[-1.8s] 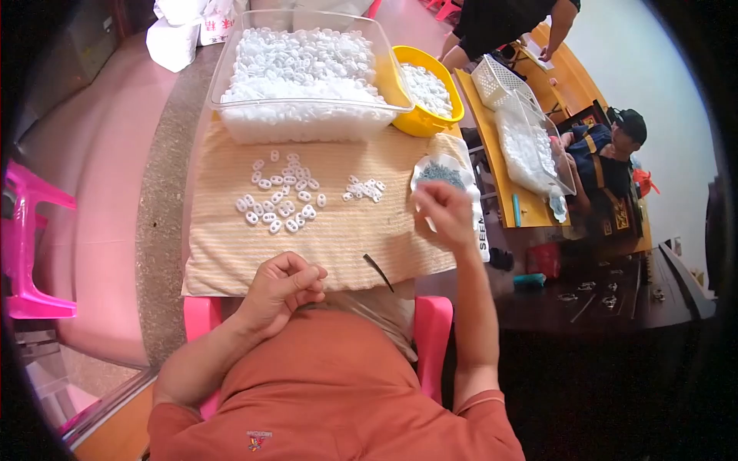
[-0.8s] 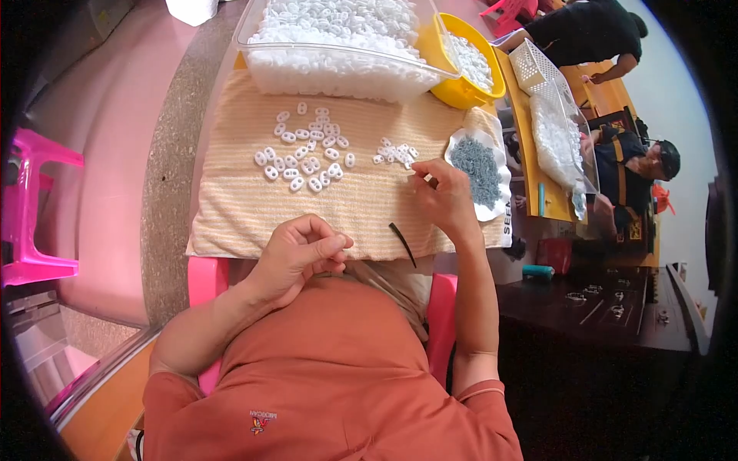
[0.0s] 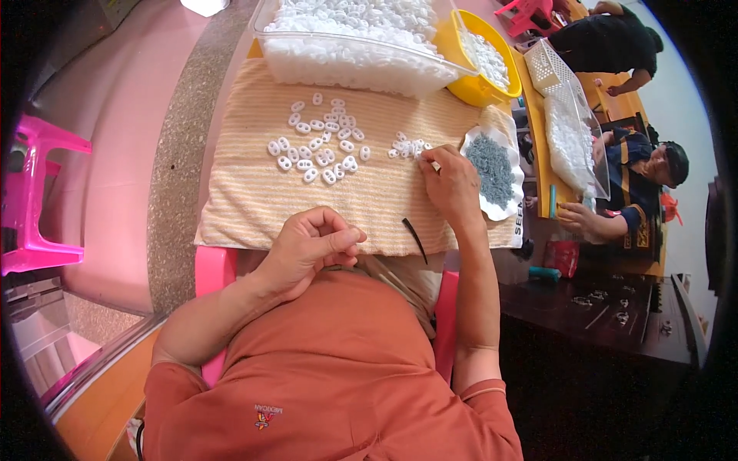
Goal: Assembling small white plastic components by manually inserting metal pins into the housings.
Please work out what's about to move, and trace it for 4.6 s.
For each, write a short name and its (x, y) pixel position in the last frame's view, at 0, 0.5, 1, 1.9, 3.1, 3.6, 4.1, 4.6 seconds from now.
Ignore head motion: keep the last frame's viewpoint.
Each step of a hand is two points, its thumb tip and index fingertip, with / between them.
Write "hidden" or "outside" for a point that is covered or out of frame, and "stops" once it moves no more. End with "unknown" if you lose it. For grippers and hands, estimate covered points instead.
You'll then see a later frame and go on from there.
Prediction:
right hand: (428, 162)/(428, 159) (425, 162)/(428, 154) (429, 166)/(431, 149) (363, 234)/(357, 225) (437, 189)/(440, 185) (436, 191)/(438, 191) (428, 191)/(430, 187) (403, 206)/(402, 205)

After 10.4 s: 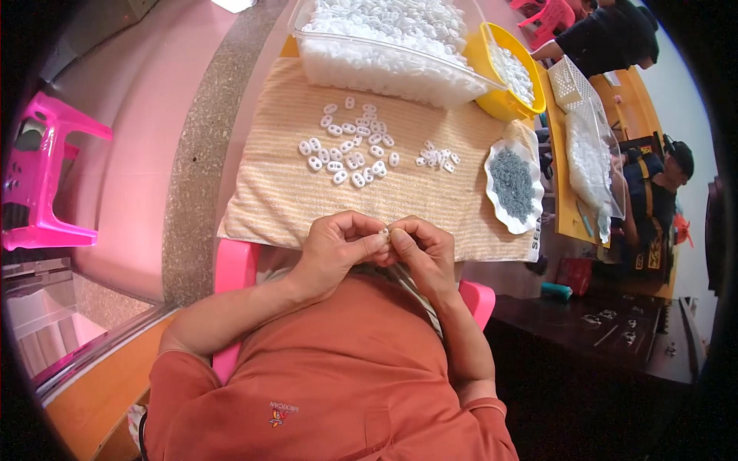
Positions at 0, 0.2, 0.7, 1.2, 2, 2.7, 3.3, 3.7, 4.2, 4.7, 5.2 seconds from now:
white oval two-hole plastic housing: (394, 159) (394, 159) (394, 159) hidden hidden (407, 192) (414, 201) (413, 206) (417, 201) (415, 199) (409, 205)
small white plastic insert: (384, 234) (385, 232) (383, 231) (381, 229) (382, 230) (383, 230) (381, 216) (384, 212) stops
tiny metal spring: (387, 229) (390, 231) (389, 230) (389, 229) (388, 229) (388, 221) (388, 214) (390, 211) stops
left hand: (380, 236)/(384, 230) (379, 235)/(383, 228) (376, 233)/(378, 225) (376, 233)/(378, 224) (377, 233)/(377, 225) (376, 233)/(378, 225) (375, 219)/(376, 213) unknown
right hand: (396, 231)/(387, 235) (398, 230)/(389, 229) (413, 171)/(412, 162) (398, 168)/(400, 159) (420, 195)/(414, 184) (413, 196)/(410, 185) (416, 211)/(413, 191) (413, 217)/(409, 196) (415, 208)/(410, 194) (413, 208)/(409, 191) (410, 213)/(406, 195)

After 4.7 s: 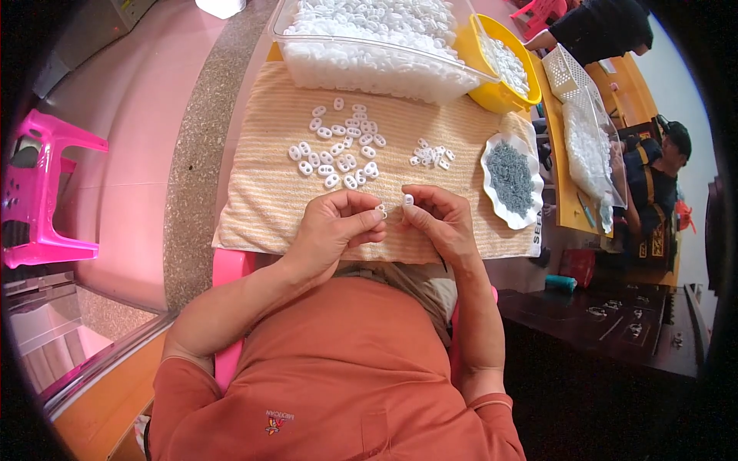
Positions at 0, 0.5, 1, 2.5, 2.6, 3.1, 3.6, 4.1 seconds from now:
white oval two-hole plastic housing: (408, 201) (403, 207) (400, 211) (394, 215) stops
right hand: (407, 209)/(403, 191) (405, 214)/(400, 195) (403, 218)/(396, 199) (400, 225)/(390, 205) stops

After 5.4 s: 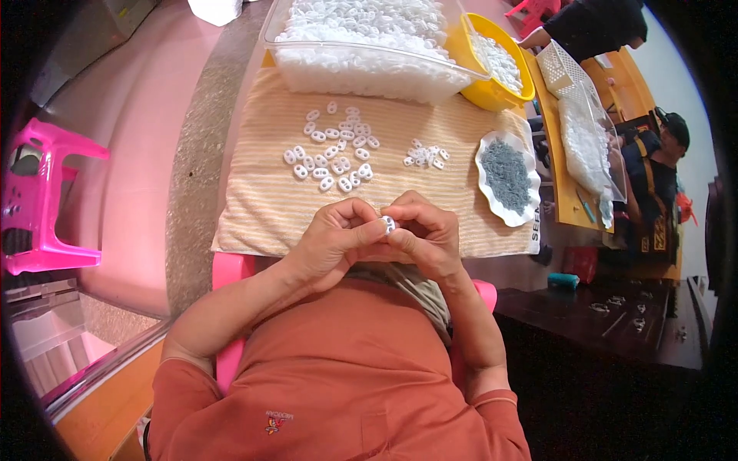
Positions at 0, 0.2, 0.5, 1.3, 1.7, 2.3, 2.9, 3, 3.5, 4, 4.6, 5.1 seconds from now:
white oval two-hole plastic housing: (364, 171) (364, 171) (364, 171) (364, 171) (364, 171) (364, 171) (371, 180) (374, 183) stops
small white plastic insert: hidden hidden hidden hidden hidden hidden hidden hidden hidden hidden (370, 211) (379, 235)
left hand: (379, 224)/(376, 227) (379, 225)/(375, 226) (378, 231)/(374, 229) (373, 226)/(372, 228) (373, 231)/(372, 231) (377, 231)/(375, 231) (378, 229)/(375, 230) (378, 230)/(376, 230) (376, 229)/(374, 229) (377, 230)/(374, 230) (362, 210)/(368, 214) (371, 235)/(375, 232)
right hand: (388, 236)/(382, 215) (387, 237)/(380, 215) (388, 239)/(383, 226) (523, 149)/(527, 135) (531, 89)/(547, 74) (390, 182)/(389, 166) (374, 186)/(374, 176) (376, 189)/(377, 179) (409, 178)/(409, 165) (414, 166)/(415, 162) (383, 217)/(382, 211) (386, 241)/(387, 237)

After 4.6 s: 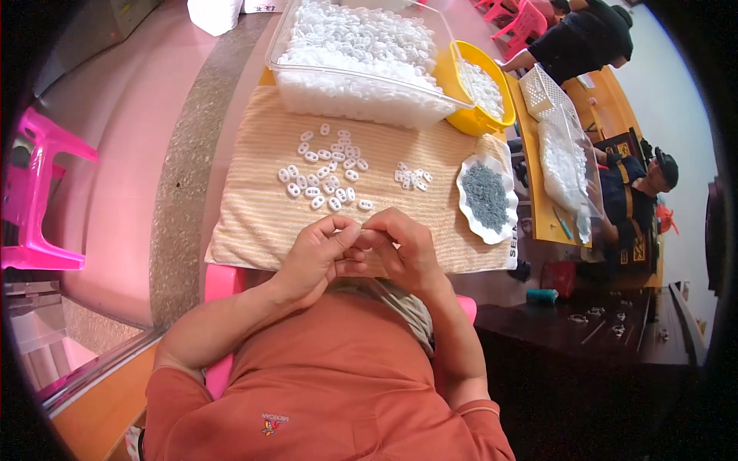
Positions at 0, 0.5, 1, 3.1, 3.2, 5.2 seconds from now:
small white plastic insert: (360, 229) (368, 252) stops
left hand: (353, 228)/(358, 232) (361, 251)/(365, 249) (366, 257)/(365, 249) (366, 258)/(370, 251) (366, 258)/(370, 251) (367, 253)/(370, 243)
right hand: (372, 235)/(372, 230) (375, 257)/(376, 254) (396, 245)/(396, 237) (462, 212)/(465, 210) (462, 212)/(465, 210) (384, 251)/(382, 250)

